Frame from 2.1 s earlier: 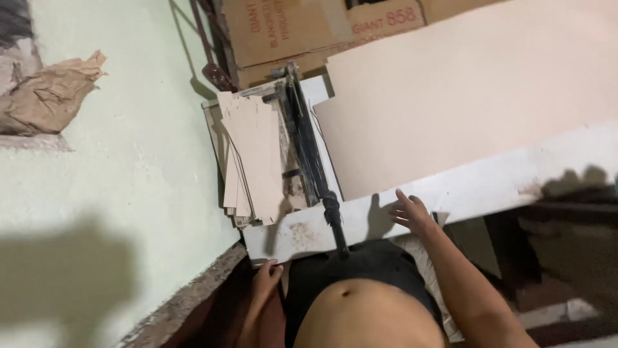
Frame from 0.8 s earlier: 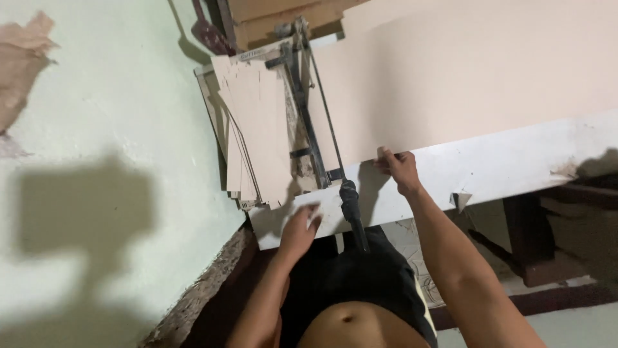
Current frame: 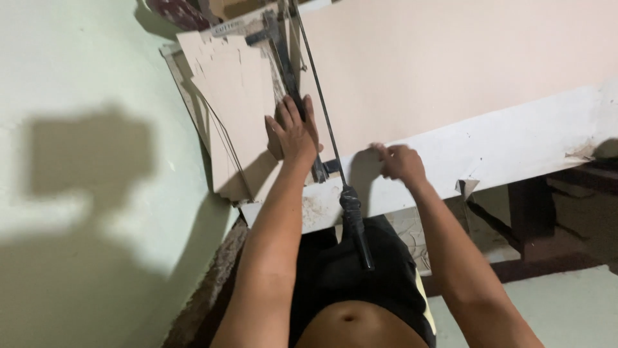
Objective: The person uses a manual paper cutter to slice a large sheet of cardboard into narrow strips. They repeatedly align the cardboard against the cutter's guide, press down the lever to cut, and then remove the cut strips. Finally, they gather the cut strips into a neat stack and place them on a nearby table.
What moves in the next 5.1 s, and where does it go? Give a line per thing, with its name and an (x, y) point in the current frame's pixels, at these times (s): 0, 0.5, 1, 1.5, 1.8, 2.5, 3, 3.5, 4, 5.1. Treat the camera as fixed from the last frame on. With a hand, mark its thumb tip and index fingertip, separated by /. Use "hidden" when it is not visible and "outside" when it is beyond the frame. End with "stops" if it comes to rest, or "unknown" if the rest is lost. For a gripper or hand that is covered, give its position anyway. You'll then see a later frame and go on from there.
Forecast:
large beige cardboard sheet: (459, 63) (481, 62) (481, 62) (475, 63) (473, 62) (495, 58) (496, 73) (475, 63) (465, 68) (486, 62)
black paper cutter lever: (335, 150) (333, 131) (334, 149) stops
narrow cardboard strip: hidden (310, 84) (292, 101) (253, 95) (253, 95) (253, 95) hidden hidden hidden hidden
narrow cardboard strip: hidden hidden hidden hidden hidden (309, 92) (259, 105) (255, 97) (255, 97) hidden
left hand: (319, 150)/(305, 99) (321, 148)/(307, 99) (324, 174)/(317, 179) (316, 150)/(308, 112) (321, 153)/(306, 103) (332, 150)/(337, 129) (288, 176)/(293, 168) (325, 142)/(305, 106) (322, 151)/(308, 102) (299, 191)/(297, 200)
right hand: (377, 144)/(380, 163) (353, 210)/(357, 179) (403, 145)/(415, 147) (393, 146)/(392, 147) (385, 144)/(384, 158) (349, 228)/(367, 184) (418, 146)/(422, 150) (393, 142)/(389, 141) (376, 158)/(380, 159) (422, 132)/(423, 139)

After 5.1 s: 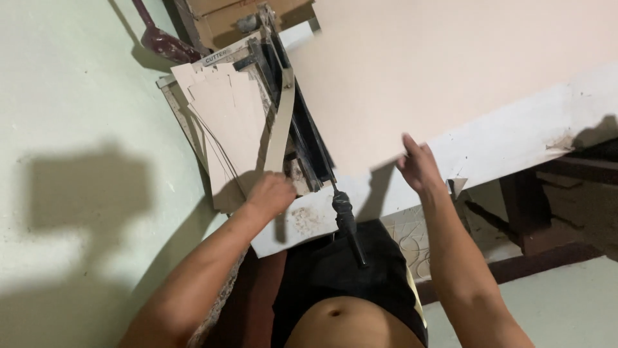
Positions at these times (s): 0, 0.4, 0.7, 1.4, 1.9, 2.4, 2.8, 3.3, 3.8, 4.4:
large beige cardboard sheet: (454, 68) (441, 69) (433, 68) (444, 64) (444, 64) (444, 64) (445, 90) (424, 91) (424, 91) (452, 93)
black paper cutter lever: (324, 157) (324, 157) (324, 157) (320, 143) (319, 162) (319, 162) (319, 162) (319, 162) (320, 155) (321, 160)
narrow cardboard strip: (281, 126) (241, 136) (227, 131) (227, 131) hidden hidden hidden hidden hidden hidden
narrow cardboard strip: hidden hidden hidden (296, 100) (289, 134) (239, 132) (245, 122) (245, 122) (245, 122) hidden
narrow cardboard strip: hidden hidden hidden hidden hidden hidden hidden hidden (295, 107) (201, 140)
left hand: (293, 199)/(291, 207) (271, 207)/(272, 206) (309, 153)/(292, 113) (309, 154)/(291, 111) (324, 186)/(318, 198) (253, 189)/(262, 184) (291, 169)/(289, 148) (309, 171)/(293, 125) (313, 168)/(300, 129) (275, 184)/(280, 174)
right hand: (404, 136)/(407, 142) (376, 145)/(373, 152) (372, 142)/(369, 153) (341, 214)/(347, 182) (322, 121)/(319, 122) (383, 141)/(402, 144) (381, 162)/(385, 165) (356, 172)/(362, 170) (329, 233)/(347, 193) (380, 163)/(381, 169)

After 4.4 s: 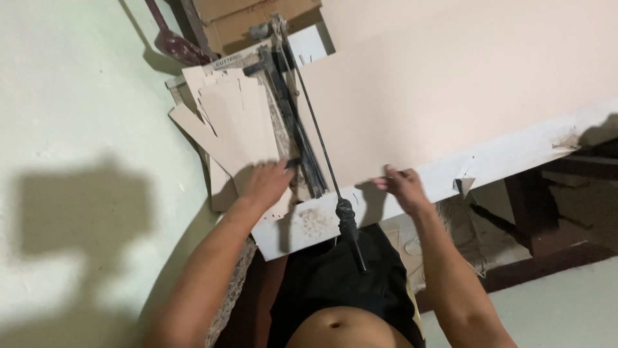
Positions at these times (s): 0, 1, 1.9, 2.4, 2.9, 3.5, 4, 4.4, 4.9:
large beige cardboard sheet: (459, 92) (449, 80) (445, 91) (440, 85) (440, 85) (442, 88) (435, 94) (438, 80) (438, 80)
black paper cutter lever: (328, 162) (326, 157) (330, 162) (330, 162) (330, 162) (330, 162) (330, 162) (328, 149) (330, 164)
narrow cardboard strip: hidden hidden hidden hidden (305, 109) (249, 126) stops
narrow cardboard strip: hidden hidden hidden hidden hidden hidden hidden (306, 108) (300, 125)
left hand: (283, 186)/(288, 177) (317, 169)/(307, 125) (318, 168)/(303, 127) (318, 173)/(302, 123) (322, 166)/(317, 134) (295, 172)/(302, 157) (317, 168)/(300, 121) (319, 167)/(302, 121) (328, 176)/(328, 176)
right hand: (387, 165)/(387, 170) (340, 232)/(354, 194) (381, 162)/(377, 168) (351, 213)/(363, 177) (343, 239)/(359, 197) (390, 160)/(390, 169) (370, 169)/(371, 175) (345, 217)/(352, 189) (388, 157)/(400, 155)

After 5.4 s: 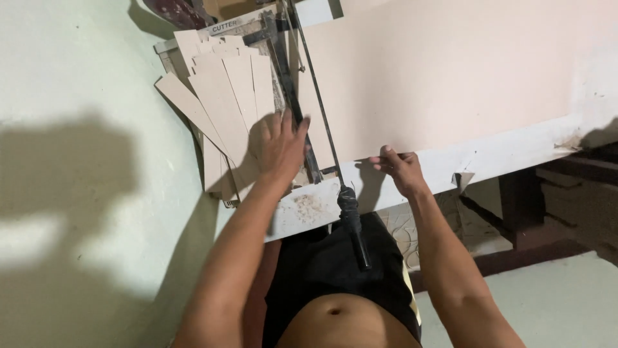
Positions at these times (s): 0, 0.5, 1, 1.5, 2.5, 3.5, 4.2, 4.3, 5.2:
large beige cardboard sheet: (435, 82) (433, 79) (443, 72) (443, 72) (425, 94) (430, 77) (434, 75) (434, 85) (424, 74)
black paper cutter lever: (333, 150) (333, 150) (333, 150) (332, 141) (331, 151) (328, 139) (332, 149) (332, 149) (330, 135)
narrow cardboard strip: hidden hidden hidden hidden hidden (308, 91) (256, 102) (240, 102) (239, 99)
left hand: (306, 149)/(305, 121) (320, 148)/(306, 98) (317, 151)/(301, 98) (320, 143)/(306, 95) (310, 137)/(303, 110) (318, 151)/(304, 100) (296, 183)/(295, 185) (286, 179)/(290, 174) (317, 147)/(307, 96)
right hand: (386, 147)/(383, 153) (389, 145)/(386, 150) (354, 182)/(362, 155) (337, 213)/(353, 179) (384, 160)/(379, 172) (344, 206)/(349, 176) (409, 134)/(408, 145) (405, 147)/(408, 158) (343, 212)/(350, 177)

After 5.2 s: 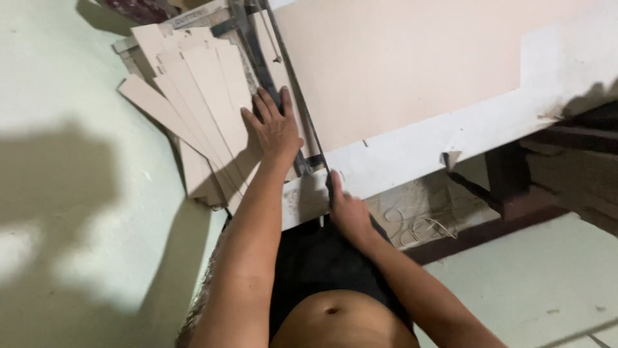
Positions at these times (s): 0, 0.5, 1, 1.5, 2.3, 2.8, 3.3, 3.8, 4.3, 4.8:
large beige cardboard sheet: (401, 60) (401, 60) (396, 71) (396, 69) (398, 64) (467, 69) (519, 65) (462, 60) (438, 76) (391, 72)
black paper cutter lever: (313, 130) (318, 144) stops
narrow cardboard strip: (283, 79) (292, 92) (227, 91) (227, 91) (227, 91) hidden hidden hidden hidden hidden
narrow cardboard strip: hidden hidden hidden hidden (281, 88) (230, 92) (230, 99) stops
left hand: (300, 144)/(284, 92) (312, 135)/(308, 142) (283, 136)/(276, 124) (302, 143)/(278, 96) (322, 146)/(321, 131) (270, 184)/(268, 174) (292, 225)/(290, 215) (301, 284)/(303, 281) (284, 262)/(277, 250) (309, 227)/(305, 213)
right hand: (333, 209)/(336, 172) (359, 178)/(353, 164) (373, 144)/(373, 154) (353, 143)/(354, 153) (353, 181)/(353, 162) (501, 121)/(493, 127) outside (444, 132)/(434, 136) (405, 143)/(408, 141) (368, 145)/(370, 140)

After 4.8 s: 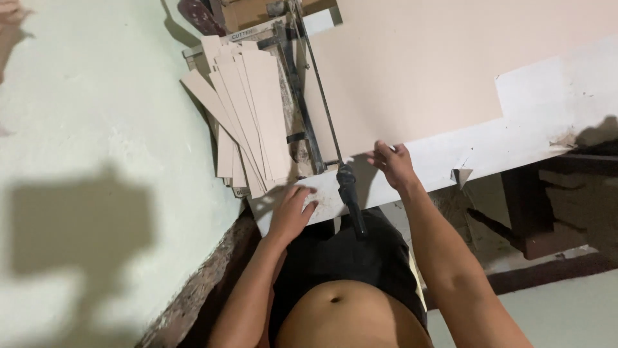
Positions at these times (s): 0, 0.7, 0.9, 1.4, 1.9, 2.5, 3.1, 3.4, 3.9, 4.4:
large beige cardboard sheet: (401, 79) (401, 73) (399, 59) (399, 59) (406, 84) (396, 67) (396, 67) (396, 67) (395, 72) (385, 72)
narrow cardboard strip: hidden hidden hidden (312, 85) (267, 89) (267, 89) (267, 89) (267, 89) hidden hidden
narrow cardboard strip: hidden hidden hidden hidden hidden hidden (316, 80) (301, 98) (267, 81) (267, 81)
left hand: (316, 200)/(315, 190) (317, 133)/(304, 96) (316, 133)/(304, 94) (334, 128)/(330, 110) (286, 144)/(294, 137) (318, 133)/(306, 90) (324, 135)/(324, 101) (325, 156)/(321, 164) (326, 127)/(311, 101) (321, 136)/(308, 98)
right hand: (378, 141)/(381, 140) (364, 127)/(366, 144) (329, 180)/(351, 145) (344, 180)/(354, 155) (405, 133)/(407, 143) (369, 125)/(371, 129) (341, 191)/(361, 157) (394, 119)/(407, 130) (383, 129)/(381, 137) (337, 195)/(355, 156)

